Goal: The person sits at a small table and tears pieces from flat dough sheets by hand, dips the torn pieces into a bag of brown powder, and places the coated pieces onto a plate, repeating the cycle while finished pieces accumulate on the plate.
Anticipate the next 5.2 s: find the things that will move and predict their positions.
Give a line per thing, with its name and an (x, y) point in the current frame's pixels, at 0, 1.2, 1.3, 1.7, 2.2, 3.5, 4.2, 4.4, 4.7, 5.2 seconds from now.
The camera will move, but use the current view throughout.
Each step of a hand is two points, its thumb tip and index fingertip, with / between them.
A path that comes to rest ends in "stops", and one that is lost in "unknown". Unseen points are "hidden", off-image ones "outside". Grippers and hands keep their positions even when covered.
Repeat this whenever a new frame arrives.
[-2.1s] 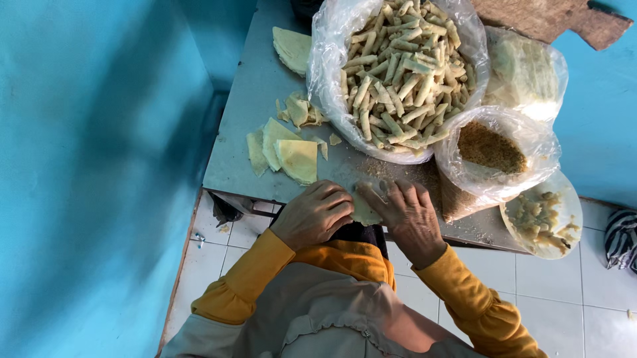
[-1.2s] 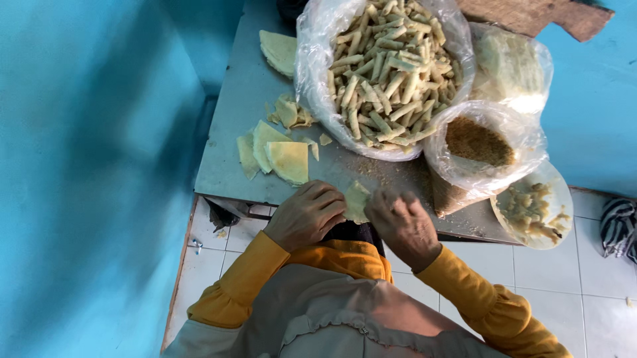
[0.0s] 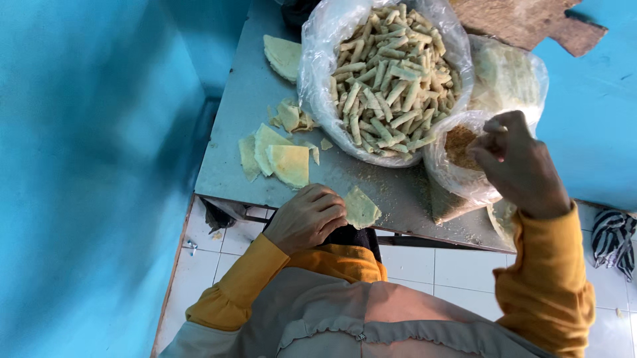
thin triangular dough wrapper: (361, 209) (380, 205) (380, 206) (376, 201) (379, 196) (381, 195) hidden hidden hidden hidden
thin triangular dough wrapper: (290, 163) (290, 163) (290, 163) (290, 163) (290, 163) (290, 163) (290, 163) (290, 163) (292, 150) (301, 152)
left hand: (346, 223)/(340, 215) (370, 225)/(371, 213) (370, 226)/(371, 214) (368, 218)/(372, 211) (373, 213)/(375, 203) (372, 216)/(370, 192) (284, 169)/(287, 151) (276, 169)/(280, 149) (269, 172)/(270, 154) (275, 177)/(277, 159)
right hand: (471, 152)/(482, 137) (398, 210)/(403, 187) (401, 210)/(409, 185) (390, 222)/(393, 195) (390, 213)/(395, 186) (389, 206)/(393, 183) (448, 128)/(446, 108) (324, 185)/(333, 155) (303, 179)/(321, 146) (319, 174)/(325, 143)

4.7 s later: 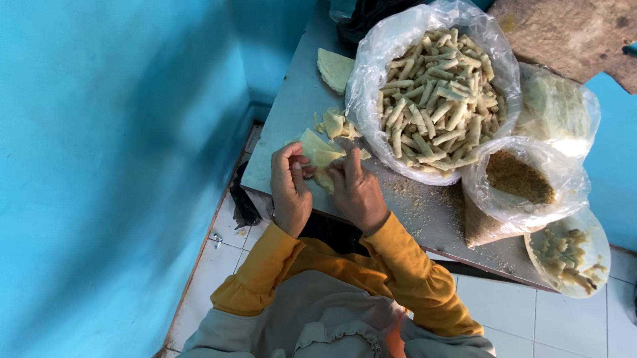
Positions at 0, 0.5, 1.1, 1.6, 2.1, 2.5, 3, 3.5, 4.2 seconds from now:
thin triangular dough wrapper: (321, 154) (330, 158) (438, 174) (402, 212) (394, 213) stops
left hand: (298, 162)/(302, 145) (304, 165)/(308, 150) (312, 169)/(316, 155) (382, 230)/(382, 217) (378, 224)/(377, 212) (379, 224)/(378, 211) (380, 229)/(382, 215) (386, 223)/(383, 216) (378, 221)/(375, 214)
right hand: (328, 172)/(348, 144) (343, 170)/(352, 142) (440, 179)/(443, 166) (435, 220)/(419, 193) (419, 210)/(403, 185) (414, 216)/(397, 192) (410, 223)/(399, 192) (541, 179)/(526, 163) (515, 166)/(526, 147)

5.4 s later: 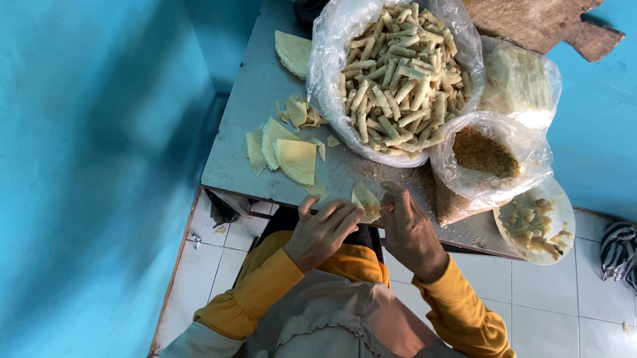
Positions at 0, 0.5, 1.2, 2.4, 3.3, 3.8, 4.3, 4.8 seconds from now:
thin triangular dough wrapper: (297, 159) (297, 159) (297, 159) (297, 159) (297, 159) (296, 147) (353, 194) (362, 204)
left hand: (355, 224)/(358, 211) (345, 220)/(352, 211) (351, 204)/(355, 198) (362, 216)/(361, 192) (267, 155)/(274, 133) (266, 158)/(271, 144) (307, 191)/(310, 169) (341, 217)/(343, 209)
right hand: (387, 210)/(387, 186) (366, 222)/(367, 197) (369, 204)/(373, 181) (382, 205)/(382, 183) (325, 165)/(325, 142) (307, 156)/(311, 138) (371, 207)/(349, 190) (360, 219)/(350, 180)

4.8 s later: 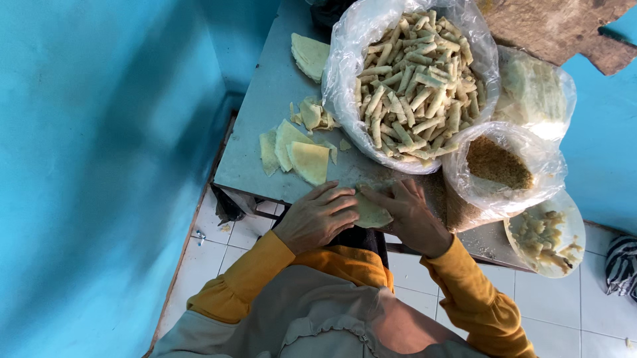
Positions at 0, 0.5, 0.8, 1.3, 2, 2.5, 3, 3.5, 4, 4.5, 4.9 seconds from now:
left hand: (352, 226)/(354, 218) (349, 224)/(349, 215) (351, 225)/(351, 216) (354, 221)/(351, 213) (353, 223)/(349, 215) (352, 221)/(347, 215) (354, 223)/(349, 220) (360, 231)/(362, 218) (363, 221)/(362, 213) (355, 224)/(358, 214) (357, 209)/(358, 205)
right hand: (370, 228)/(362, 190) (381, 222)/(368, 193) (384, 207)/(370, 177) (426, 222)/(404, 207) (468, 161)/(478, 146) (392, 207)/(394, 192) (380, 234)/(382, 220) (390, 238)/(384, 226) (374, 226)/(389, 195) (375, 222)/(380, 195) (377, 206)/(378, 184)

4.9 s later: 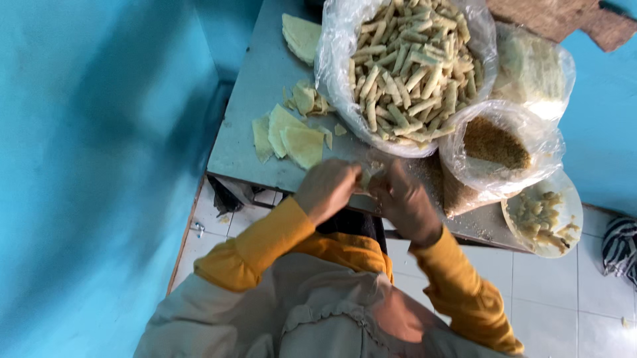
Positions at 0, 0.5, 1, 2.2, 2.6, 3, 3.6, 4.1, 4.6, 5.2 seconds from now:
thin triangular dough wrapper: (304, 146) (304, 146) (304, 146) (304, 146) (300, 129) (308, 138) (360, 157) (360, 177) (365, 187) (368, 184)
left hand: (354, 186)/(355, 182) (353, 189)/(357, 177) (353, 197)/(355, 183) (272, 128)/(282, 110) (266, 131)/(274, 115) (280, 136)/(283, 125) (353, 162)/(357, 151) (360, 174)/(360, 164) (366, 184)/(370, 175) (361, 184)/(365, 181)
right hand: (374, 182)/(375, 159) (373, 184)/(379, 155) (376, 189)/(380, 162) (337, 158)/(335, 139) (309, 136)/(316, 111) (317, 139)/(325, 121) (372, 162)/(385, 147) (382, 181)/(392, 161) (384, 182)/(399, 163) (384, 186)/(403, 165)

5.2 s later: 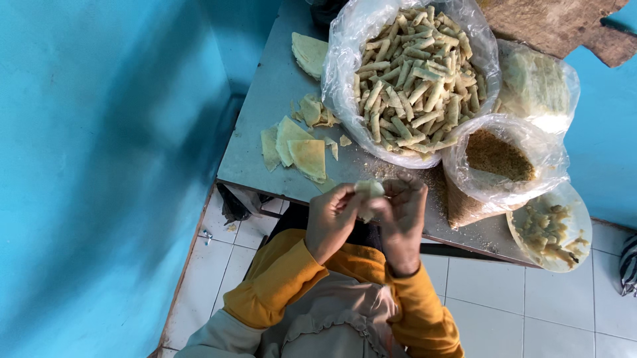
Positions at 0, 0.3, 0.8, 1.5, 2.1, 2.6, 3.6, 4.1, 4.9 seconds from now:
thin triangular dough wrapper: (368, 196) (455, 187) (383, 200) (382, 205) (369, 213) (379, 211) (383, 193) (373, 195) (370, 200)
left hand: (358, 196)/(362, 193) (320, 158)/(318, 153) (366, 224)/(368, 208) (355, 219)/(364, 213) (353, 221)/(362, 213) (361, 220)/(365, 214) (360, 205)/(368, 199) (354, 206)/(360, 201) (350, 213)/(357, 208)
right hand: (380, 198)/(398, 179) (449, 194)/(475, 177) (413, 210)/(408, 189) (368, 226)/(383, 188) (384, 211)/(377, 197) (405, 225)/(393, 204) (535, 218)/(530, 204) (523, 218)/(518, 209) (388, 200)/(375, 172)

